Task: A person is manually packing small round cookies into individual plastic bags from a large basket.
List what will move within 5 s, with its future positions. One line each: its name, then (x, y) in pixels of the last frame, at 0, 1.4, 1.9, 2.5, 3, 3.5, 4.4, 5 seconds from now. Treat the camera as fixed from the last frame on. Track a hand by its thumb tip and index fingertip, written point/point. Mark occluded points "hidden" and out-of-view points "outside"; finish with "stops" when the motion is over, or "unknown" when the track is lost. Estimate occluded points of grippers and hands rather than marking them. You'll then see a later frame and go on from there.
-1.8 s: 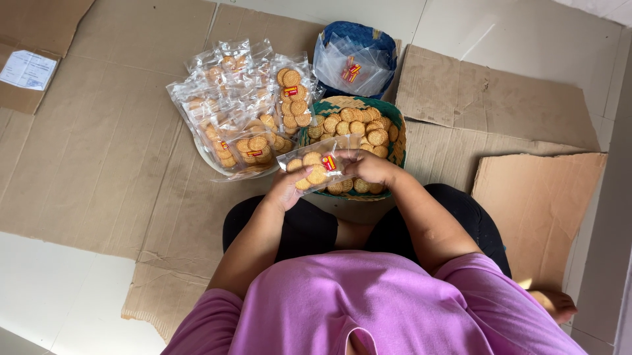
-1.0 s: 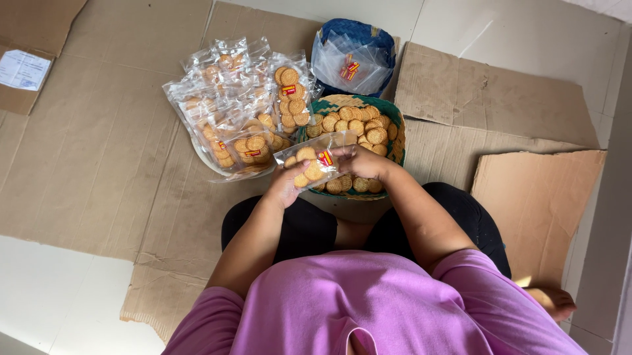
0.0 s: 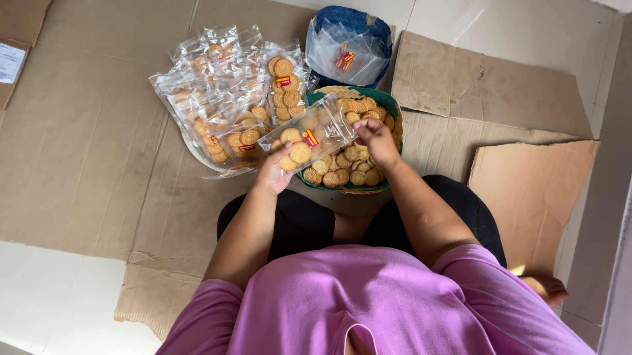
clear plastic bag with red label: (306, 138) (308, 139) (309, 141) (312, 143) (313, 150) (313, 150) (322, 159) (323, 172)
small round cookie: (354, 119) (358, 124) (354, 119) (339, 138) (327, 148) (329, 145) (328, 144) hidden
left hand: (292, 142)/(291, 141) (292, 144)/(291, 144) (295, 145)/(292, 145) (297, 148)/(295, 145) (301, 152)/(295, 145) (306, 153)/(299, 146) (289, 141)/(306, 149) (320, 167)/(322, 165)
right hand: (355, 127)/(354, 128) (367, 122)/(367, 115) (362, 118)/(368, 111) (349, 121)/(349, 125) (335, 155)/(339, 150) (330, 157)/(331, 149) (341, 153)/(342, 146) (334, 159)/(330, 155)

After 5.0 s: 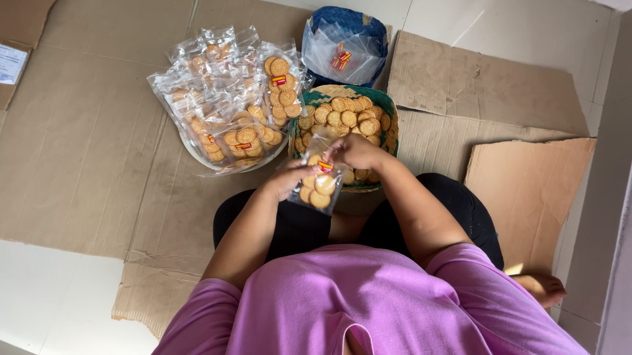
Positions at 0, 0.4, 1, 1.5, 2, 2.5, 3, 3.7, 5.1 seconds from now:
clear plastic bag with red label: (320, 175) (298, 144) (306, 147) (321, 165) (322, 167) (323, 171) (321, 171) (321, 171) (304, 150)
small round cookie: hidden hidden hidden (339, 123) (337, 143) (334, 164) (329, 173) (330, 170) hidden
left hand: (317, 169)/(319, 167) (291, 147)/(293, 143) (300, 152)/(301, 147) (314, 167)/(315, 163) (317, 169)/(318, 164) (318, 176)/(320, 163) (319, 184)/(319, 160) (328, 180)/(325, 153) (304, 158)/(302, 144)
right hand: (332, 161)/(327, 157) (336, 142)/(335, 137) (342, 152)/(343, 152) (343, 125)/(348, 113) (336, 143)/(341, 137) (333, 159)/(337, 157) (334, 167)/(333, 162) (342, 154)/(326, 159) (343, 175)/(345, 166)

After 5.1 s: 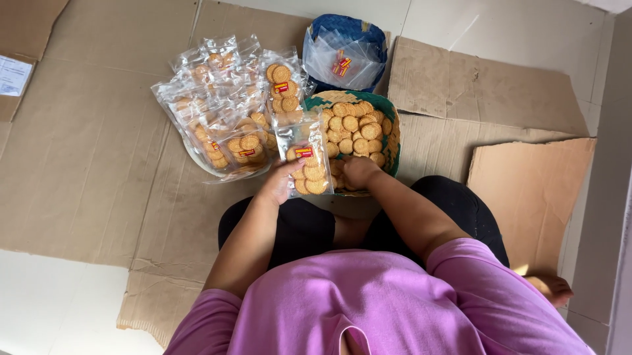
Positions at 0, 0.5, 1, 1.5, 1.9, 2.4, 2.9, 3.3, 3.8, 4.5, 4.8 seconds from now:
clear plastic bag with red label: (303, 154) (302, 151) (304, 153) (317, 162) (324, 168) (327, 172) (325, 173) (325, 175) (322, 172) (314, 165) (321, 172)
small round cookie: hidden hidden (343, 142) (354, 113) (336, 127) (337, 136) (329, 159) (320, 160) (316, 159) (306, 154) (315, 160)
left hand: (304, 162)/(301, 149) (300, 158)/(299, 150) (305, 162)/(303, 150) (319, 172)/(318, 150) (324, 179)/(324, 156) (326, 183)/(328, 162) (325, 182)/(325, 166) (328, 183)/(327, 170) (321, 168)/(321, 165) (312, 165)/(312, 156) (322, 172)/(322, 158)
right hand: (343, 178)/(345, 169) (339, 180)/(331, 169) (346, 146)/(343, 139) (360, 114)/(362, 103) (339, 129)/(344, 121) (338, 133)/(339, 128) (337, 165)/(338, 155) (331, 156)/(331, 153) (328, 143)/(326, 134) (349, 166)/(351, 166) (351, 121)/(357, 111)

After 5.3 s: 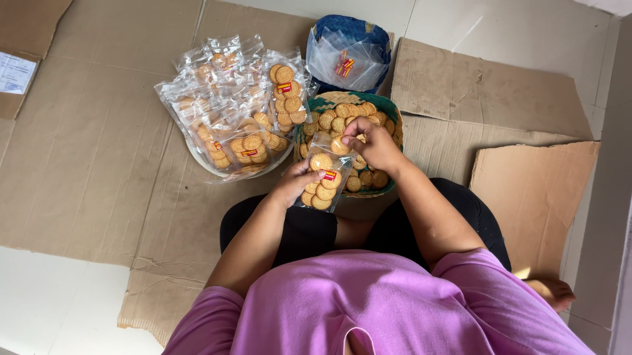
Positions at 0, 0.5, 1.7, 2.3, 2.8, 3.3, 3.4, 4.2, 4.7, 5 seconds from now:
clear plastic bag with red label: (326, 174) (325, 172) (327, 168) (354, 176) (344, 182) (332, 176) (332, 177) (337, 180) stops
small round cookie: (341, 146) (337, 154) (336, 156) (353, 156) (351, 166) (336, 160) (337, 162) (339, 164) hidden hidden
left hand: (325, 177)/(325, 164) (325, 176)/(325, 164) (324, 167)/(325, 155) (341, 156)/(344, 153) (345, 159)/(346, 157) (309, 148)/(323, 152) (311, 149)/(320, 153) (316, 158)/(315, 155) (324, 160)/(323, 160) (321, 159)/(324, 159)
right hand: (343, 144)/(344, 135) (341, 147)/(339, 145) (331, 144)/(333, 146) (351, 146)/(344, 148) (349, 164)/(348, 157) (331, 145)/(334, 145) (334, 144)/(335, 147) (338, 149)/(334, 152) (326, 157)/(329, 159) (331, 151)/(331, 158)

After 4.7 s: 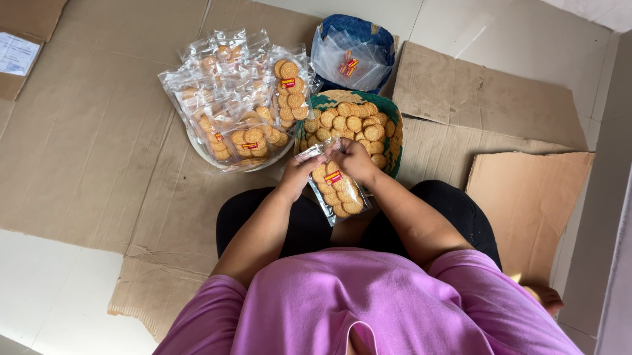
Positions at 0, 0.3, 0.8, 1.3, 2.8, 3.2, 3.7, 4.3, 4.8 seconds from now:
clear plastic bag with red label: (334, 182) (335, 181) (336, 182) (350, 127) (237, 52) (227, 50) stops
clear plastic bag with red label: hidden hidden hidden hidden hidden (347, 63) (347, 52) (359, 171) (328, 191)
left hand: (323, 157)/(323, 157) (321, 155)/(323, 156) (318, 153)/(322, 155) (316, 146)/(322, 144) (320, 143)/(338, 148) (318, 145)/(335, 148) (311, 146)/(322, 147) (294, 137)/(315, 140) (307, 153)/(340, 159)
right hand: (326, 154)/(329, 156) (330, 149)/(330, 155) (331, 146)/(330, 156) (360, 148)/(361, 133) (244, 40)/(241, 31) (360, 85)/(370, 65) (382, 64)/(379, 66) (386, 137)/(383, 136) (328, 151)/(328, 152)

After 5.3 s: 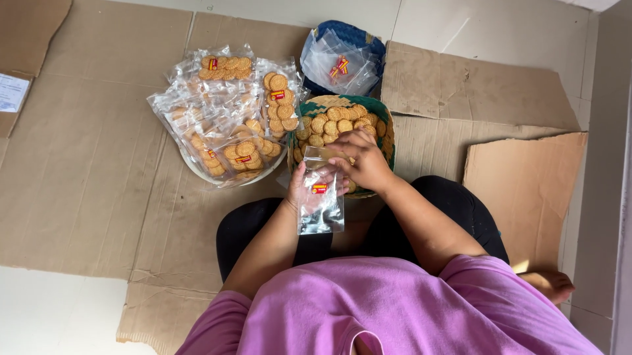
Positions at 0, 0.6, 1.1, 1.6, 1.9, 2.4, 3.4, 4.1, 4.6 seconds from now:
clear plastic bag with red label: (321, 191) (336, 205) (324, 191) (326, 182) (309, 167) (311, 168) (319, 182) stops
small round cookie: hidden hidden hidden hidden hidden hidden (334, 146) (322, 165) (320, 172)
left hand: (298, 163)/(337, 165) (319, 176)/(341, 177) (320, 186)/(344, 167) (318, 164)/(337, 165) (294, 153)/(316, 154) (292, 153)/(318, 159) (305, 159)/(330, 173) (299, 156)/(325, 167) (301, 156)/(325, 166)
right hand: (328, 163)/(328, 144) (337, 176)/(339, 172) (348, 173)/(353, 172) (338, 168)/(344, 166) (344, 143)/(346, 133) (347, 187)/(346, 175) (339, 148)/(344, 141) (357, 160)/(362, 158) (356, 149)/(351, 145)

